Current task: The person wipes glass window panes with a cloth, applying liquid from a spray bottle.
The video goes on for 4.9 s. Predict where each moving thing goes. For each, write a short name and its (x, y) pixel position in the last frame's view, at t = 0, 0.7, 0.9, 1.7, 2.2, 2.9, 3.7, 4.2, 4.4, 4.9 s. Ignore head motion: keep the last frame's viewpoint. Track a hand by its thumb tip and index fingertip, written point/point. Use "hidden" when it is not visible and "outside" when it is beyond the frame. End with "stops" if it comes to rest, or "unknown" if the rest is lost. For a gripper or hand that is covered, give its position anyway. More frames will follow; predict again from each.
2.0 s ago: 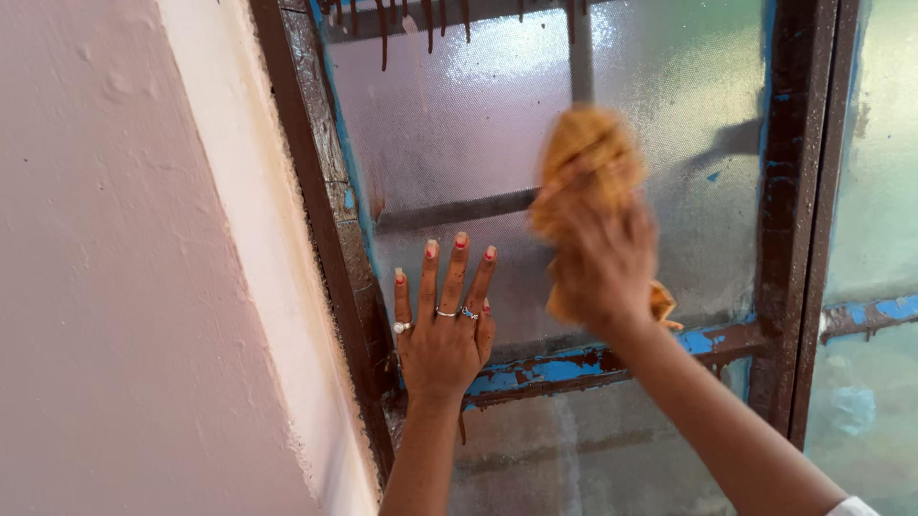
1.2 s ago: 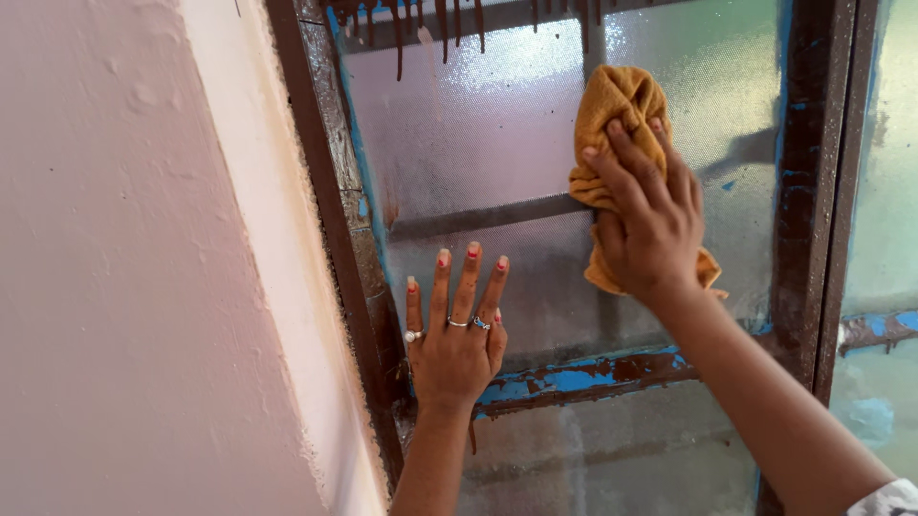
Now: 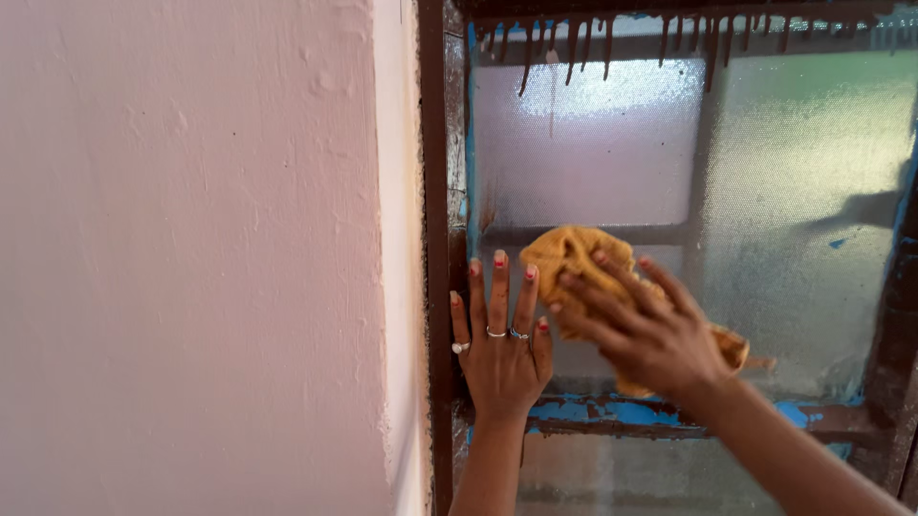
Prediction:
orange cloth: (595, 287) (808, 272) (696, 303) (778, 321) (742, 287) (636, 296) (774, 214) (615, 271) (616, 267) (533, 277)
left hand: (536, 315)/(529, 268) (540, 312)/(543, 264) (543, 313)/(543, 265) (543, 314)/(546, 269) (541, 313)/(544, 268) (542, 309)/(543, 265) (562, 326)/(546, 272) (621, 314)/(612, 261) (674, 304)/(629, 252) (567, 308)/(551, 278)
right hand: (600, 347)/(558, 306) (741, 301)/(777, 257) (649, 346)/(690, 295) (721, 334)/(787, 300) (669, 317)/(711, 271) (613, 355)/(595, 319) (706, 243)/(761, 193) (757, 271)/(743, 216) (743, 328)/(727, 275) (740, 325)/(727, 278)

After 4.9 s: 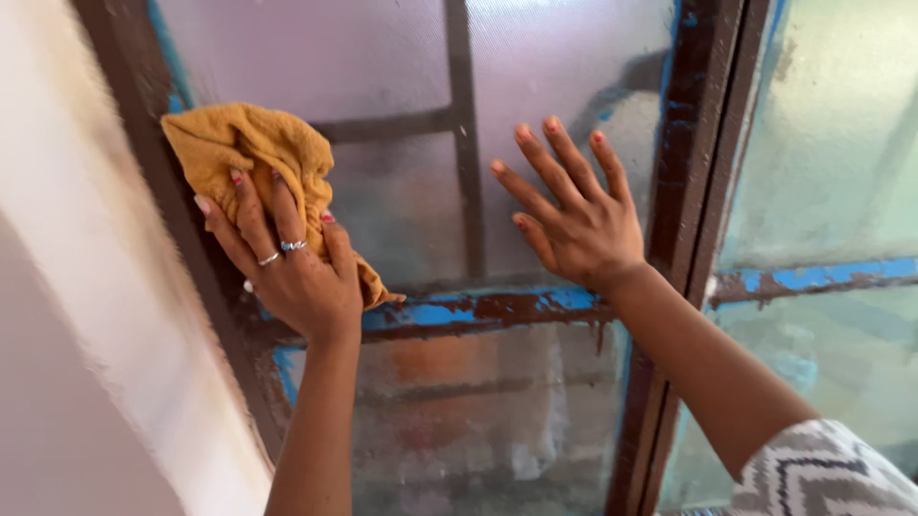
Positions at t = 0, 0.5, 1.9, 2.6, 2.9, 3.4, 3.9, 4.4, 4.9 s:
orange cloth: (265, 183) (293, 191) (422, 331) outside outside outside outside outside outside
left hand: (326, 216)/(285, 183) (334, 231)/(304, 191) (422, 356)/(428, 329) outside outside outside outside outside outside
right hand: (517, 217)/(496, 167) (519, 220)/(500, 172) (496, 283)/(490, 220) outside outside outside outside outside outside

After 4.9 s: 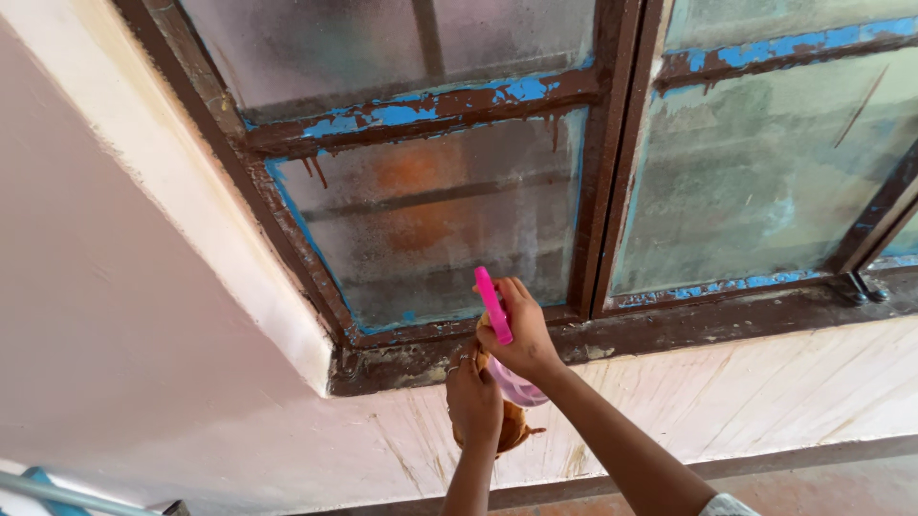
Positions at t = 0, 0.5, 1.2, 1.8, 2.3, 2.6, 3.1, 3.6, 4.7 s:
orange cloth: (496, 406) (432, 406) (359, 394) (365, 388) (424, 379) (480, 289) (504, 225) (509, 247) (518, 235)
pink spray bottle: (509, 351) (441, 362) (367, 363) (375, 349) stops
left hand: (481, 367)/(478, 337) (424, 391)/(406, 360) (368, 390)/(339, 375) (372, 375)/(346, 359) (397, 374)/(398, 360) (441, 297)/(467, 277) (442, 266)/(436, 236) (447, 274)/(440, 251) (448, 281)/(437, 274)
right hand: (490, 326)/(484, 291) (420, 348)/(397, 310) (337, 371)/(322, 337) (399, 370)/(382, 331) (423, 402)/(413, 372) (478, 315)/(475, 286) (468, 255)/(472, 225) (487, 270)/(478, 250) (496, 243)/(492, 227)

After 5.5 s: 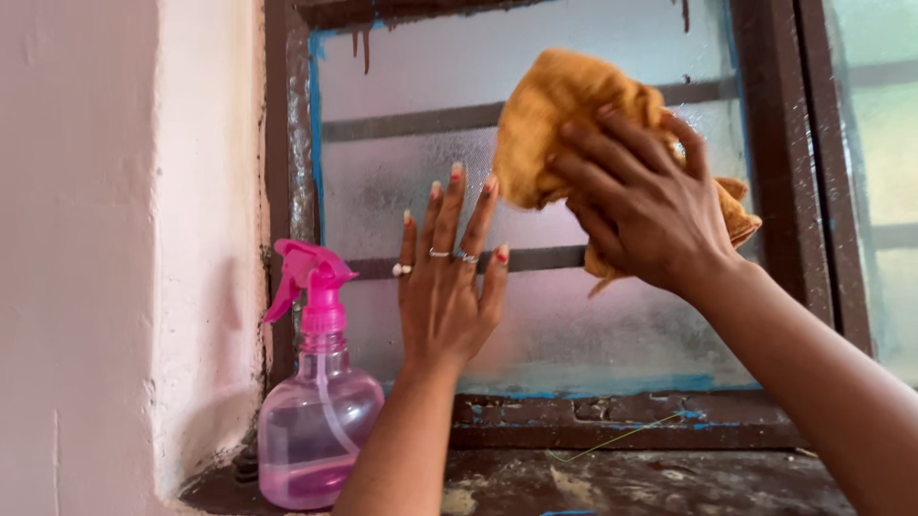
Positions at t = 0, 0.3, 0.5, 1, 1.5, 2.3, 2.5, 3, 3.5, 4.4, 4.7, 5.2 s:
orange cloth: (595, 146) (595, 149) (611, 139) (662, 105) (616, 121) (602, 104) (603, 122) (630, 70) (599, 102) (571, 110) (671, 53) (655, 62)
left hand: (499, 246)/(487, 183) (501, 255)/(498, 191) (502, 256)/(500, 193) (509, 255)/(506, 189) (491, 233)/(478, 175) (501, 198)/(476, 142) (501, 211)/(480, 157) (508, 225)/(498, 168) (507, 185)/(498, 132) (482, 172)/(462, 116) stops
right hand: (573, 201)/(562, 160) (561, 214)/(555, 145) (583, 196)/(566, 151) (604, 167)/(601, 116) (561, 177)/(566, 128) (586, 156)/(576, 114) (588, 165)/(577, 124) (603, 139)/(589, 92) (567, 167)/(559, 118) (590, 151)/(582, 129) (646, 73)/(638, 25) (636, 115)/(614, 51)

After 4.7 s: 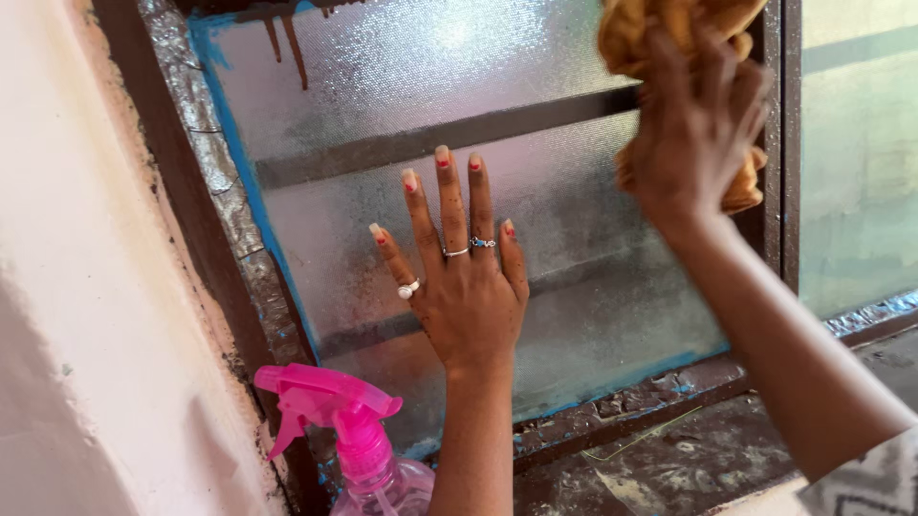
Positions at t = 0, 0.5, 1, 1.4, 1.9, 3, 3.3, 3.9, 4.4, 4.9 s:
orange cloth: (686, 64) (660, 65) (567, 64) (475, 122) (429, 166) (409, 191) (547, 90) (517, 214) (567, 193) (608, 181)
left hand: (500, 223)/(474, 158) (501, 221)/(471, 160) (501, 220)/(471, 159) (520, 226)/(475, 170) (497, 245)/(428, 193) (464, 256)/(402, 196) (463, 247)/(415, 189) (481, 261)/(446, 206) (503, 280)/(480, 225) (502, 285)/(480, 226)
right hand: (652, 79)/(653, 26) (634, 121)/(617, 48) (566, 125)/(535, 103) (510, 181)/(486, 178) (501, 219)/(419, 206) (475, 246)/(408, 235) (530, 178)/(496, 129) (518, 281)/(496, 259) (558, 248)/(527, 220) (582, 230)/(562, 200)

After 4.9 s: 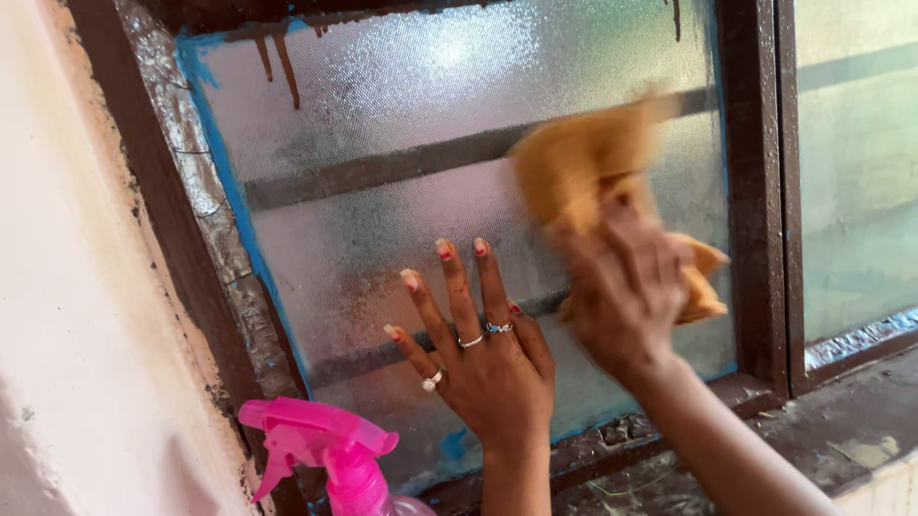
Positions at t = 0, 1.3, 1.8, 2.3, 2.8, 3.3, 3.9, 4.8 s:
orange cloth: (610, 201) (562, 222) (533, 250) (601, 217) (698, 191) (741, 178) (743, 182) (525, 279)
left hand: (504, 309)/(480, 248) (511, 304)/(486, 249) (514, 307)/(484, 250) (490, 284)/(475, 231) (480, 235)/(468, 170) (472, 261)/(461, 202) (472, 268)/(463, 207) (484, 268)/(463, 215)
right hand: (584, 251)/(564, 221) (553, 287)/(540, 265) (535, 308)/(534, 282) (586, 277)/(584, 229) (598, 260)/(622, 205) (674, 226)/(708, 176) (683, 240)/(719, 190) (542, 351)/(518, 316)

